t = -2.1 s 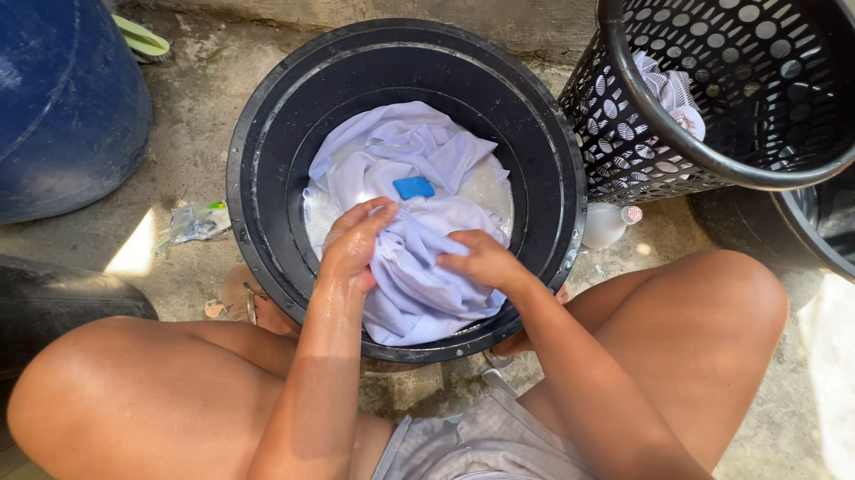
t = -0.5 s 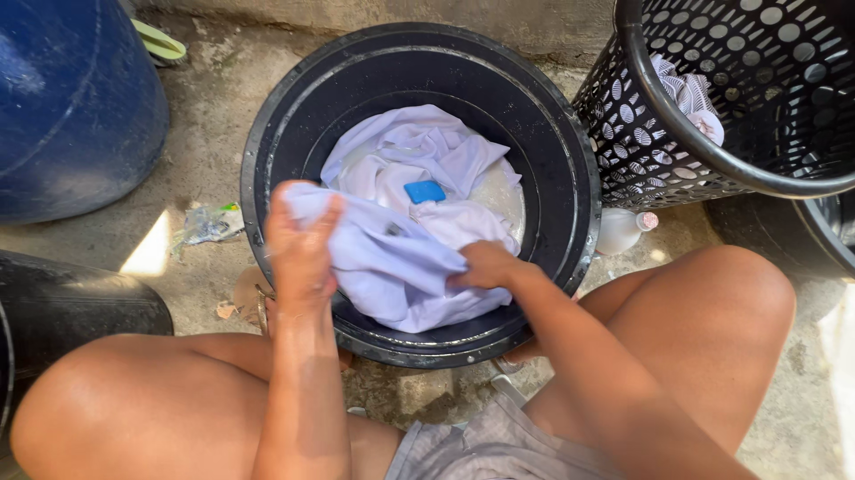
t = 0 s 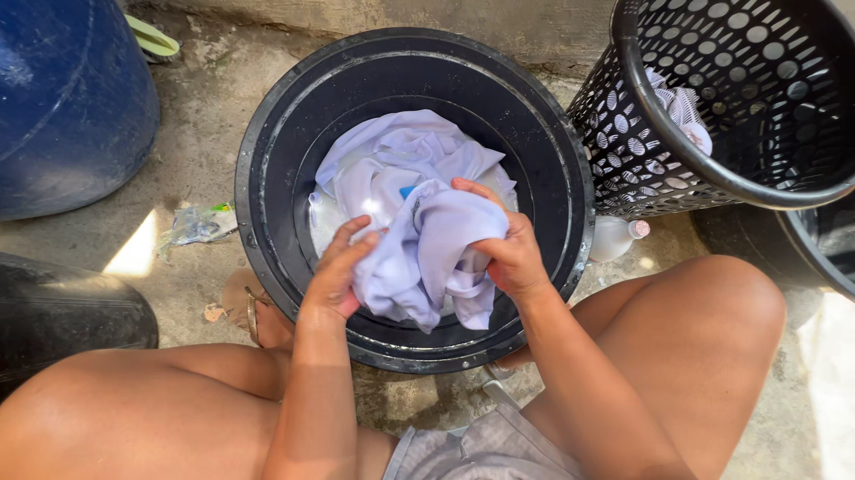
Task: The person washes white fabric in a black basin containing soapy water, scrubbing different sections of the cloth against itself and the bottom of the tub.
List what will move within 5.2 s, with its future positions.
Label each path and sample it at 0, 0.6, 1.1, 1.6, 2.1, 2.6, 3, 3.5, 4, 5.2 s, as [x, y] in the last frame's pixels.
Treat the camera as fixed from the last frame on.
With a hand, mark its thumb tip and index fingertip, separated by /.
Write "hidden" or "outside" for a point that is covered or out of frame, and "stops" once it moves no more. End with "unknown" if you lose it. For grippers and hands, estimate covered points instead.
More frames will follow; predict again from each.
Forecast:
wet white garment: [427, 251] [428, 267] [437, 262] [399, 284] [395, 290] [421, 263] [409, 259] [424, 273] [428, 268] [445, 249]
blue soap bar: [406, 192] [406, 192] [406, 192] [406, 192] [406, 192] [406, 192] [406, 192] [424, 195] [505, 217] [523, 237]
left hand: [371, 238]/[372, 222] [393, 248]/[401, 216] [402, 230]/[389, 207] [416, 292]/[429, 264] [403, 263]/[402, 261] [403, 225]/[403, 213] [295, 262]/[343, 226] [381, 249]/[405, 246] [362, 241]/[387, 231] [396, 199]/[455, 193]
right hand: [475, 244]/[457, 210] [431, 283]/[440, 268] [504, 217]/[506, 201] [460, 307]/[443, 272] [452, 303]/[446, 289] [459, 257]/[451, 249] [488, 216]/[470, 217] [413, 208]/[432, 193] [524, 208]/[515, 205] [533, 226]/[531, 214]

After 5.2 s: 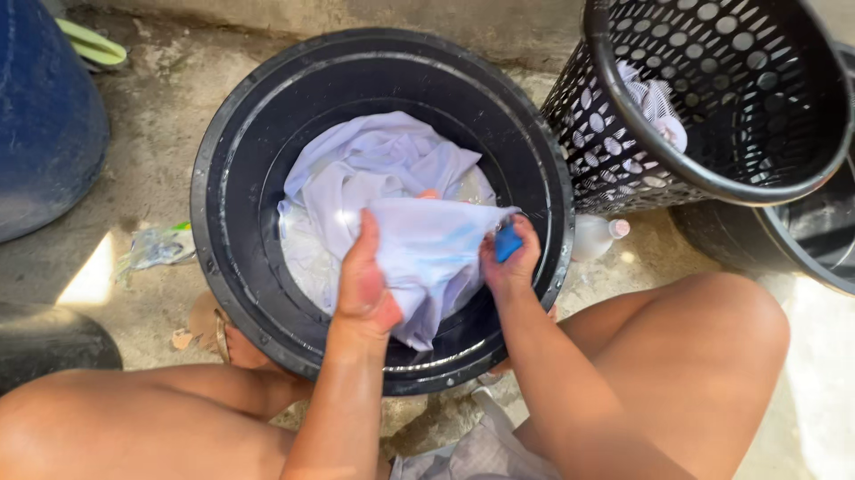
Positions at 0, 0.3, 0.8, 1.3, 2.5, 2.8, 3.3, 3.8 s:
wet white garment: [425, 260] [423, 269] [403, 282] [403, 286] [416, 278] [425, 283] [438, 293] [437, 283]
blue soap bar: [506, 243] [481, 247] [434, 254] [380, 263] [377, 227] stops
left hand: [369, 215]/[432, 205] [415, 242]/[384, 218] [346, 264]/[371, 246] [363, 271]/[385, 261] [422, 264]/[432, 259] [431, 267]/[443, 271] [441, 310]/[439, 273] [416, 244]/[429, 246]
right hand: [516, 229]/[513, 217] [415, 244]/[393, 228] [359, 277]/[361, 250] [367, 295]/[367, 268] [391, 284]/[408, 290] [406, 262]/[417, 269] [501, 316]/[471, 257] [457, 251]/[461, 225]

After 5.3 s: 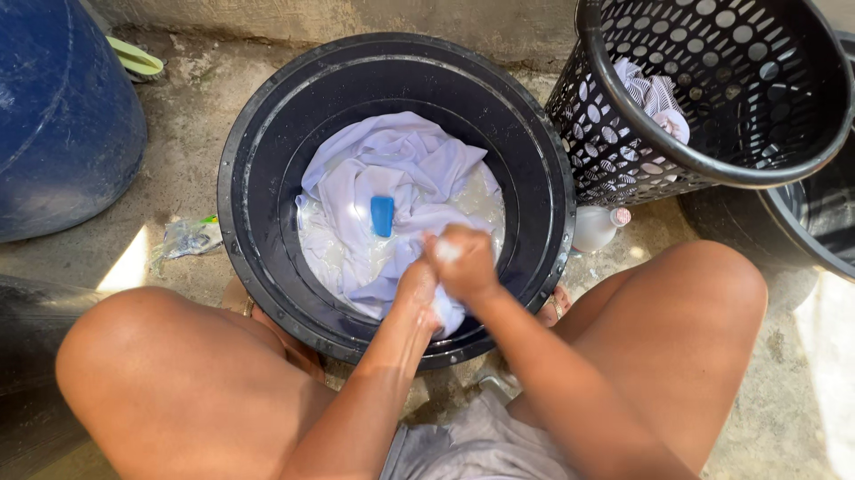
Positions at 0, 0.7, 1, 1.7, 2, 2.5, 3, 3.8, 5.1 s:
wet white garment: [427, 267] [434, 262] [435, 261] [430, 259] [431, 269] [434, 283] [437, 269] [427, 268] [430, 279]
left hand: [434, 238]/[452, 248] [430, 251]/[440, 244] [428, 234]/[447, 247] [387, 223]/[395, 224] [417, 242]/[433, 247] [439, 243]/[448, 253] [418, 240]/[425, 250] [389, 212]/[406, 218] [381, 209]/[387, 231]
right hand: [414, 249]/[426, 252] [411, 297]/[429, 297] [430, 261]/[436, 272] [473, 258]/[472, 249] [432, 272]/[441, 284] [439, 223]/[453, 228] [453, 259]/[450, 232] [449, 293]/[435, 244] [452, 266]/[457, 261]

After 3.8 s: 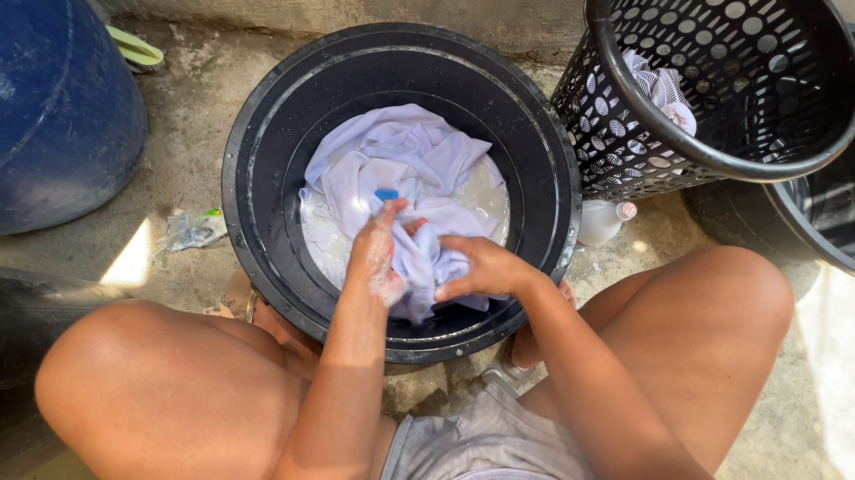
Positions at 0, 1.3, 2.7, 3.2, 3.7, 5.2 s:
wet white garment: [427, 260] [431, 271] [435, 261] [431, 261] [437, 267] [401, 253]
left hand: [391, 204]/[407, 210] [382, 200]/[388, 223] [441, 247]/[443, 244] [398, 233]/[425, 234] [420, 217]/[441, 228] [370, 225]/[379, 215]
right hand: [449, 285]/[436, 236] [452, 259]/[458, 254] [451, 285]/[458, 249] [392, 287]/[407, 278] [453, 204]/[474, 228] [459, 255]/[454, 237]

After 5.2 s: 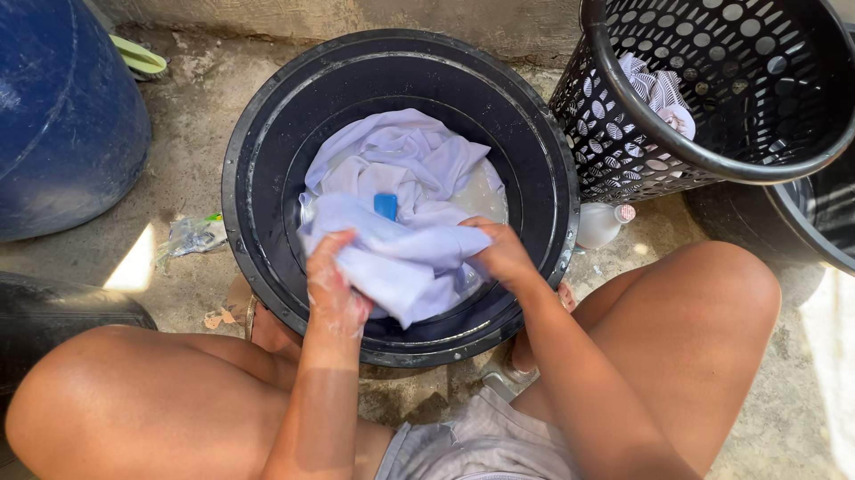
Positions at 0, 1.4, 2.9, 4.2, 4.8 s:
wet white garment: [398, 260] [418, 271] [447, 264] [436, 295] [424, 282]
left hand: [366, 234]/[375, 223] [403, 264]/[401, 257] [490, 324]/[440, 193] [452, 269]/[456, 255] [478, 271]/[453, 219]
right hand: [457, 261]/[452, 242] [415, 315]/[414, 215] [432, 245]/[435, 224] [414, 237]/[420, 234] [433, 216]/[431, 225]

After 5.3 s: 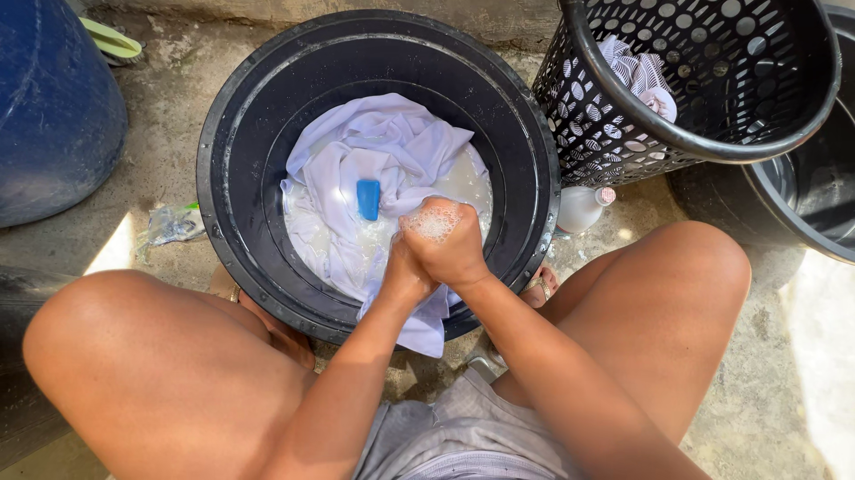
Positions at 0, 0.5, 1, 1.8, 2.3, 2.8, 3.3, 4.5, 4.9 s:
wet white garment: [421, 280] [409, 285] [406, 246] [395, 241] [410, 243] [398, 221] [429, 237] [408, 259] [414, 237]
left hand: [453, 253]/[445, 230] [447, 249]/[434, 242] [426, 207]/[419, 205] [357, 200]/[384, 198] [378, 213]/[403, 207] [423, 222]/[365, 195] [447, 252]/[425, 220] [407, 239]/[403, 201] [438, 226]/[404, 194]
right hand: [400, 227]/[416, 231] [412, 213]/[426, 216] [395, 292]/[411, 209] [417, 238]/[416, 214] [415, 257]/[419, 213] [462, 227]/[451, 242] [468, 203]/[426, 211] [418, 246]/[406, 244] [448, 218]/[417, 229]

